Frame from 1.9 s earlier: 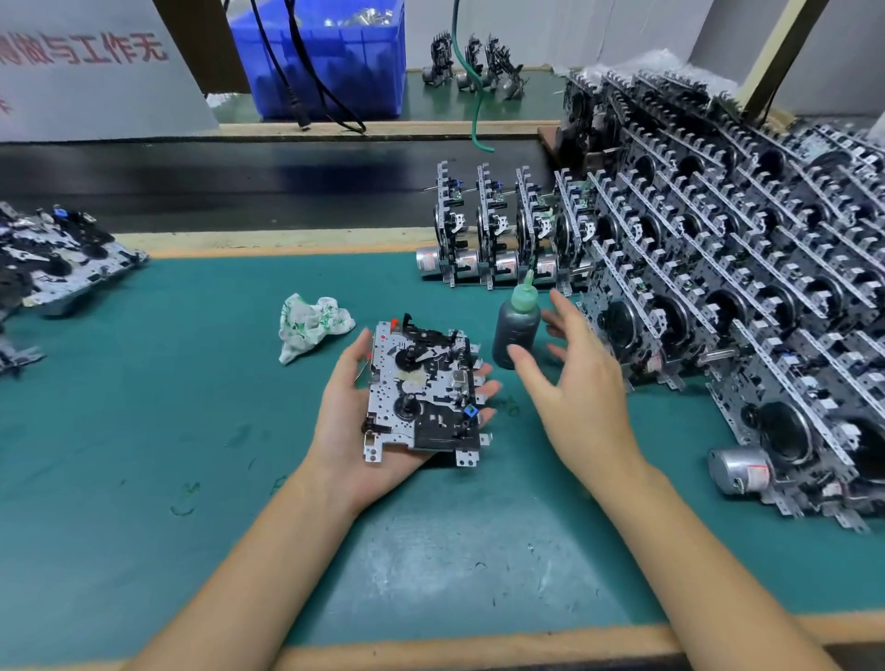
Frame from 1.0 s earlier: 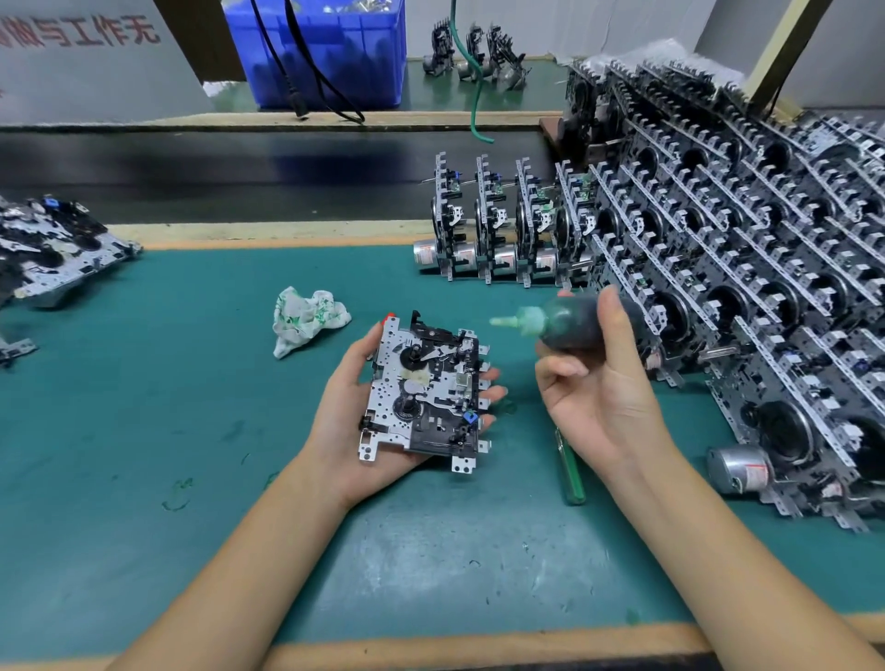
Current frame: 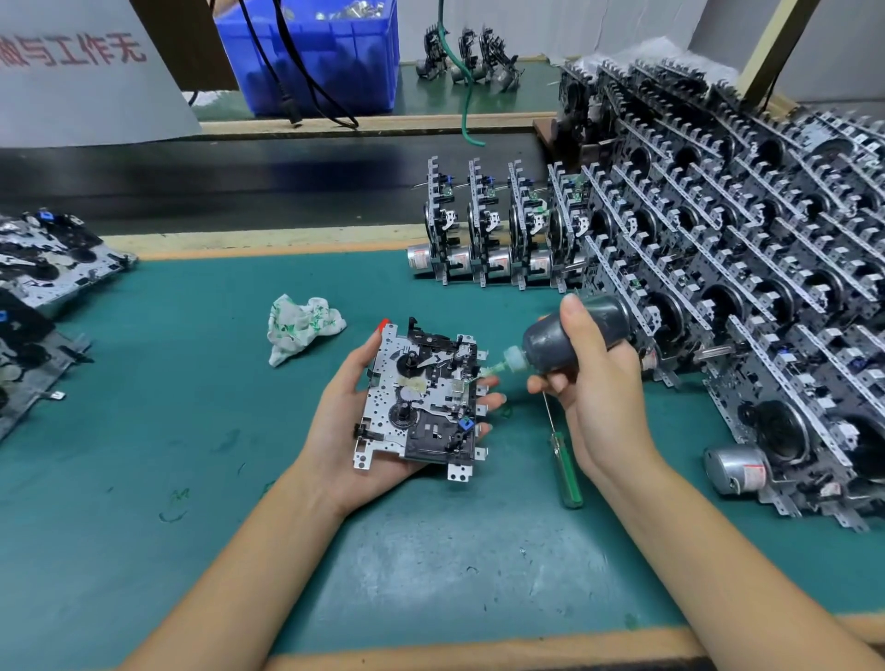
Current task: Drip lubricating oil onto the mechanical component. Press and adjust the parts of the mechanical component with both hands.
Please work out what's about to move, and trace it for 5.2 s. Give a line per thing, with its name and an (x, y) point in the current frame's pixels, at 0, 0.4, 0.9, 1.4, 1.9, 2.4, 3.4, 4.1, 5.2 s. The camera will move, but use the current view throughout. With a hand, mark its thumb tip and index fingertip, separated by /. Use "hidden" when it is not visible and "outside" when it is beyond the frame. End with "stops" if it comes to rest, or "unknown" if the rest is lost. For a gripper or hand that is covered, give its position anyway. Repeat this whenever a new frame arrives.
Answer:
metal cassette mechanism: (423, 398) (422, 399) (423, 400) (436, 432) (442, 460) (481, 482) (475, 469) (480, 477) (487, 475)
oil bottle with green nozzle: (561, 339) (561, 336) (528, 324) (512, 331) stops
left hand: (397, 332)/(479, 357) (399, 330)/(478, 358) (396, 332)/(478, 362) (408, 334)/(480, 379) (444, 361)/(485, 420) (450, 495)/(372, 501) (466, 534)/(376, 556) (466, 574)/(392, 572) (488, 609)/(394, 566)
right hand: (562, 298)/(546, 330) (561, 296)/(545, 323) (497, 339)/(523, 307) (505, 348)/(531, 299) (490, 512)/(511, 422) (528, 531)/(560, 473) (511, 541)/(564, 500) (520, 520)/(575, 499) (516, 531)/(577, 499)

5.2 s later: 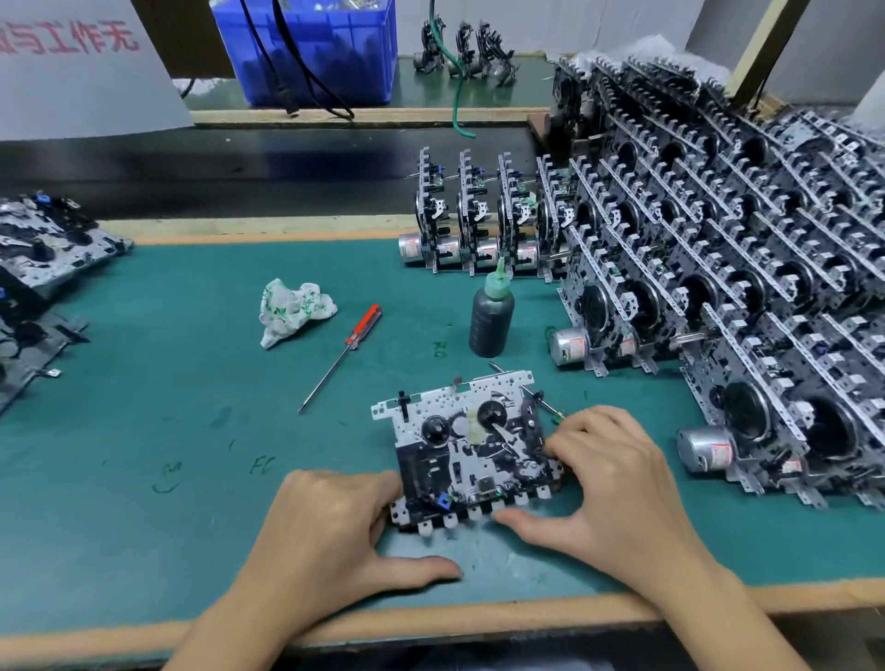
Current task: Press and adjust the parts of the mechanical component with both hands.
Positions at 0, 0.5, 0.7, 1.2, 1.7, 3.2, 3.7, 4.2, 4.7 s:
left hand: (464, 573)/(376, 532) (436, 514)/(359, 527) (447, 520)/(363, 521) (464, 532)/(384, 524) (471, 563)/(366, 549) (485, 408)/(496, 406) stops
right hand: (494, 503)/(555, 476) (498, 509)/(553, 481) (497, 507)/(552, 485) (496, 497)/(547, 479) (495, 510)/(556, 482) (475, 462)/(470, 417) (469, 466)/(473, 422) (506, 479)/(525, 438) (496, 475)/(500, 423)

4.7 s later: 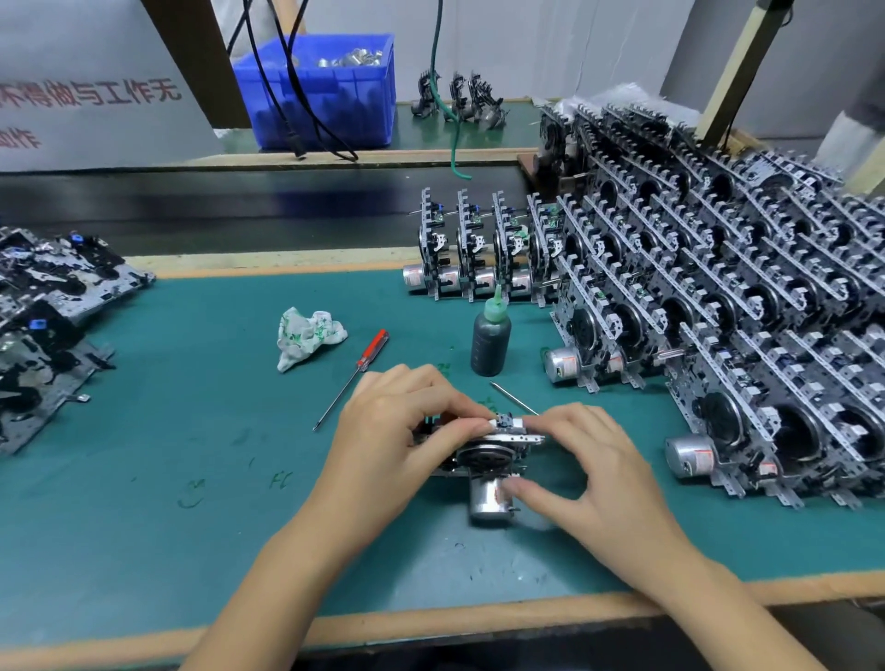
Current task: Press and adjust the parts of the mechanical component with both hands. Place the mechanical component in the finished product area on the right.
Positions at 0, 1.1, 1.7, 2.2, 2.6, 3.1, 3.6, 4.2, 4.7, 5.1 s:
metal cassette mechanism: (480, 458) (479, 458) (464, 454) (517, 455) (696, 446) (667, 455) (666, 459) (643, 434) stops
metal cassette mechanism: (42, 374) (42, 374) (42, 374) (42, 374) (42, 374) (42, 374) (42, 374) (42, 374) outside (35, 370)
left hand: (493, 413)/(496, 421) (488, 410)/(497, 411) (461, 405)/(464, 382) (487, 394)/(489, 392) (681, 366)/(690, 354) (664, 365)/(675, 366) (653, 378)/(675, 371) (298, 429)/(313, 415) outside (78, 367)/(68, 326)
right hand: (500, 480)/(502, 434) (510, 466)/(522, 443) (452, 427)/(485, 410) (504, 415)/(563, 424) (685, 377)/(776, 439) (660, 396)/(740, 445) (665, 379)/(715, 396) (275, 415)/(303, 415) outside (107, 310)/(64, 289)

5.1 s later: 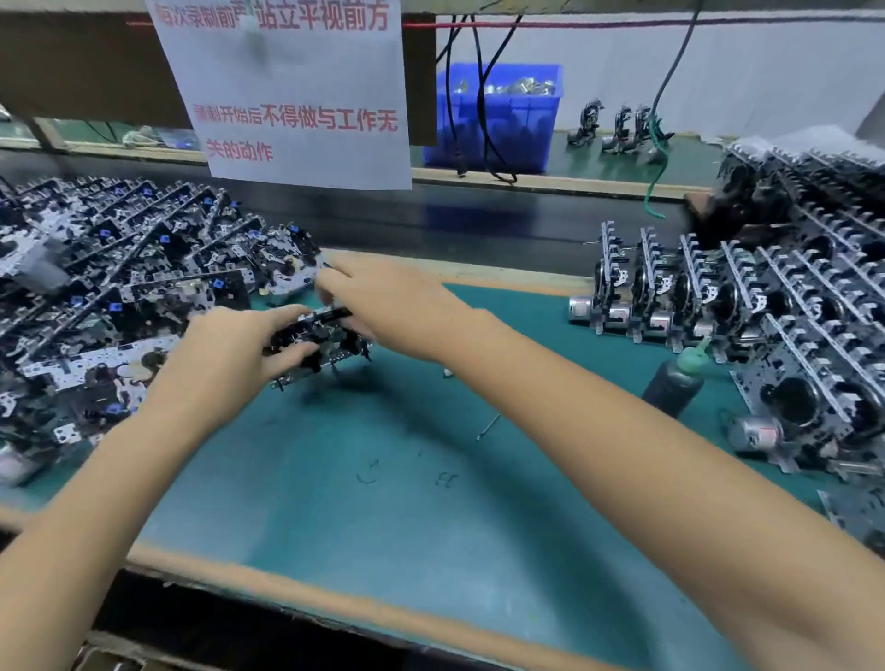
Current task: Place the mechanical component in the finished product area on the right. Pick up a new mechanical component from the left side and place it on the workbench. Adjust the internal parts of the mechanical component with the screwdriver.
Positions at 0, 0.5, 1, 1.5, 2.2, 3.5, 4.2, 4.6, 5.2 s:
green-handled screwdriver: (756, 522) (756, 522) (756, 522) (756, 522) hidden (687, 450) (693, 489) (702, 504) (717, 520)
metal cassette mechanism: (315, 343) (611, 461) (607, 513) (609, 513) (620, 518) (555, 429) (554, 441) stops
left hand: (309, 341)/(306, 305) (583, 467)/(619, 458) (605, 593)/(598, 421) (621, 585)/(617, 418) (620, 629)/(619, 418) (577, 370)/(620, 389) (543, 366)/(613, 408) (545, 365)/(614, 418) (540, 364)/(614, 416)
right hand: (343, 298)/(316, 275) (673, 504)/(669, 501) (678, 542)/(662, 523) (716, 523)/(689, 513) (643, 613)/(673, 429) (664, 433)/(693, 433) (619, 436)/(644, 487) (613, 446)/(619, 502) (610, 450)/(662, 513)

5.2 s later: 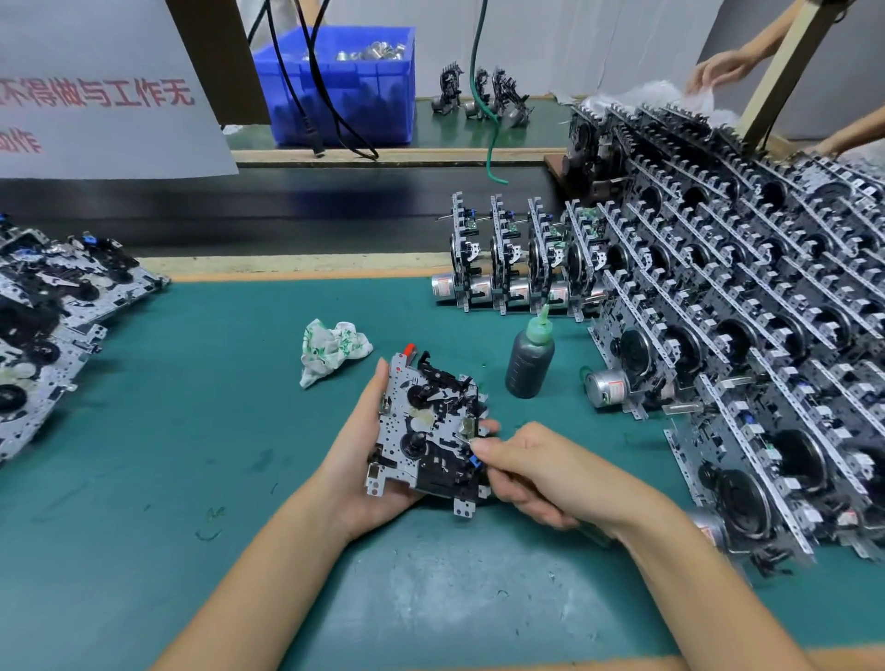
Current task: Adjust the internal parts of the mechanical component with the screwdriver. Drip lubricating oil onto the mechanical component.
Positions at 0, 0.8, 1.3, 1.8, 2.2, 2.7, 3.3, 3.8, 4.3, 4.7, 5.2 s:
oil bottle with green nozzle: (531, 357) (531, 357) (531, 357) (531, 357) (531, 357) (535, 361) (588, 373) (567, 384) (566, 381) (558, 359) (537, 367)
green-handled screwdriver: (553, 501) (570, 508) (559, 489) (513, 423) (529, 437) (555, 458) stops
left hand: (391, 360)/(474, 400) (394, 367)/(474, 402) (336, 361)/(461, 391) (354, 361)/(458, 383) (398, 371)/(476, 394) (402, 373)/(483, 401) (402, 374)/(480, 402) (399, 374)/(477, 402) (398, 373)/(476, 399) (399, 372)/(479, 406) (399, 371)/(483, 405)
right hand: (470, 438)/(518, 496) (464, 441)/(532, 493) (496, 407)/(514, 457) (507, 405)/(505, 437) (510, 392)/(539, 365) (513, 367)/(537, 349) (603, 337)/(573, 356) (560, 344)/(563, 381) (560, 344)/(561, 379) (535, 356)/(582, 346) (549, 369)/(586, 330)

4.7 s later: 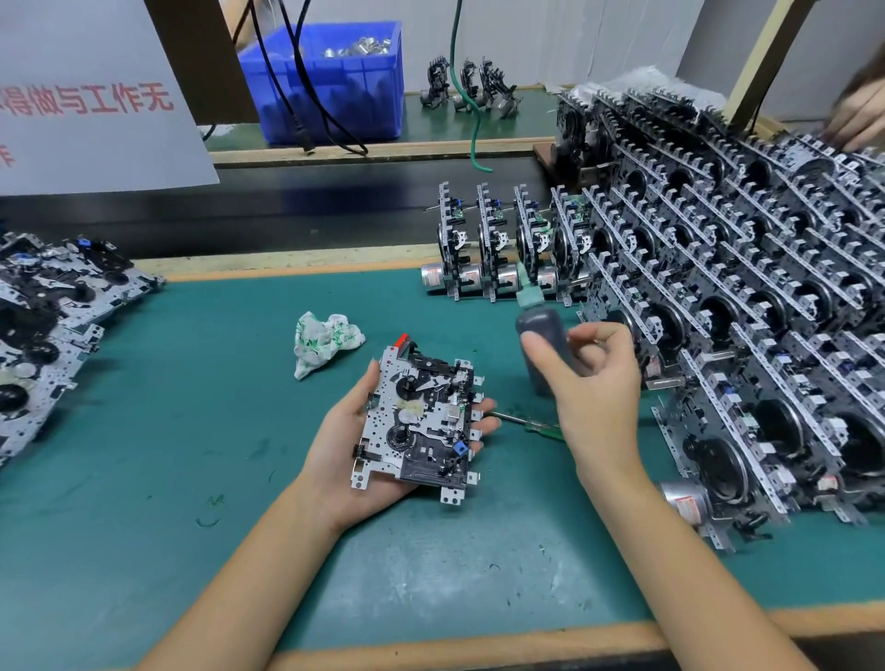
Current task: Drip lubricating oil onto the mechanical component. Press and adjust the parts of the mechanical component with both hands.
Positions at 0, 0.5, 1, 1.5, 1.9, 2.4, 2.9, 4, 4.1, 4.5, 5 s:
oil bottle with green nozzle: (543, 339) (525, 348) stops
metal cassette mechanism: (419, 422) (418, 423) (447, 489) (458, 472) (462, 468) (468, 466) (471, 469) (466, 472) (468, 471) (471, 481) (469, 480)
left hand: (389, 358)/(469, 389) (389, 357)/(473, 387) (454, 394)/(494, 438) (425, 505)/(372, 496) (465, 542)/(376, 545) (472, 543)/(378, 537) (473, 568)/(380, 545) (464, 527)/(373, 545) (471, 547)/(373, 542) (459, 581)/(396, 558) (460, 549)/(370, 553)
right hand: (520, 337)/(566, 325) (535, 350)/(570, 310) (496, 524)/(523, 459) (477, 526)/(546, 495) (495, 509)/(553, 493) (502, 518)/(554, 503) (497, 529)/(559, 503) (498, 538)/(552, 508) (504, 520)/(555, 504) (507, 533)/(560, 507) (505, 538)/(556, 514)

